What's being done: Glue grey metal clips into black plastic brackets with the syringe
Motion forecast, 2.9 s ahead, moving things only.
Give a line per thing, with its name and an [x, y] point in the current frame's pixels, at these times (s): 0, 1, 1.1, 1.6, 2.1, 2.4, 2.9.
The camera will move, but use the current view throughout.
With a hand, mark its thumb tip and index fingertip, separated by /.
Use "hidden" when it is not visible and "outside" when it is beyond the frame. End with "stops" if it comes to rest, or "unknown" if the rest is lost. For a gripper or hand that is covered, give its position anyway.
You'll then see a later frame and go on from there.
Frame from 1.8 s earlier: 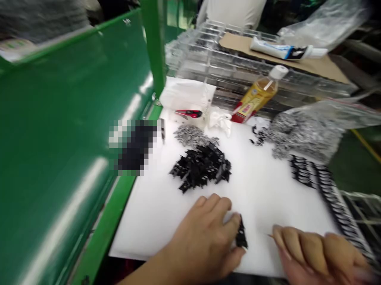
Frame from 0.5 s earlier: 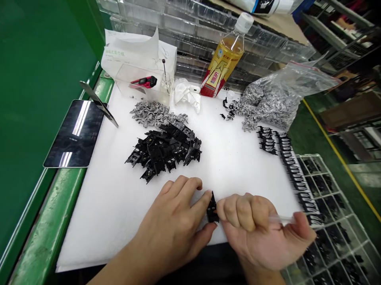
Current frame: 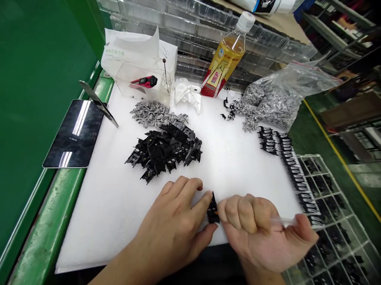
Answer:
clear glue syringe: [265, 218] [265, 222] [265, 222] [265, 222] [267, 229] stops
right hand: [311, 215]/[271, 232] [322, 225]/[272, 236] [323, 225]/[272, 237] [326, 227]/[275, 238] [336, 241]/[273, 245] [334, 239]/[273, 245] [332, 239]/[274, 245]

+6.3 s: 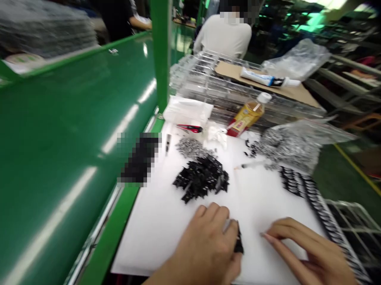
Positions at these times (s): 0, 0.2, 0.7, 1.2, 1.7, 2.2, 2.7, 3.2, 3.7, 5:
small grey metal clip: [263, 234] [251, 246] [244, 239] stops
small grey metal clip: hidden hidden hidden hidden hidden hidden hidden hidden [272, 171] [258, 215]
left hand: [242, 259]/[235, 236] [238, 252]/[241, 234] [237, 249]/[241, 232] [236, 247]/[243, 229] [236, 244]/[245, 227] [230, 243]/[242, 226] [236, 247]/[243, 227] stops
right hand: [275, 250]/[269, 242] [261, 248]/[256, 251] [251, 245]/[244, 246] [270, 235]/[268, 239] [279, 169]/[280, 168] [264, 166]/[264, 162] [263, 168]/[267, 165] [272, 168]/[272, 166] [271, 175]/[271, 173] [269, 219]/[261, 219]

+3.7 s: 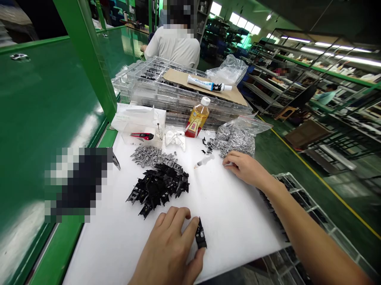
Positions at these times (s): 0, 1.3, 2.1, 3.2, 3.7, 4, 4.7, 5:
small grey metal clip: [224, 164] [213, 207] [200, 236] [198, 230] stops
left hand: [196, 246]/[202, 224] [197, 246]/[202, 225] [198, 246]/[202, 228] [198, 242]/[205, 245] [194, 245]/[204, 242] stops
right hand: [223, 167]/[224, 165] [221, 208]/[216, 210] [206, 240]/[203, 249] [213, 234]/[201, 229] [214, 236]/[205, 227] [212, 241]/[204, 238] [213, 240]/[204, 238] [214, 232]/[204, 229]

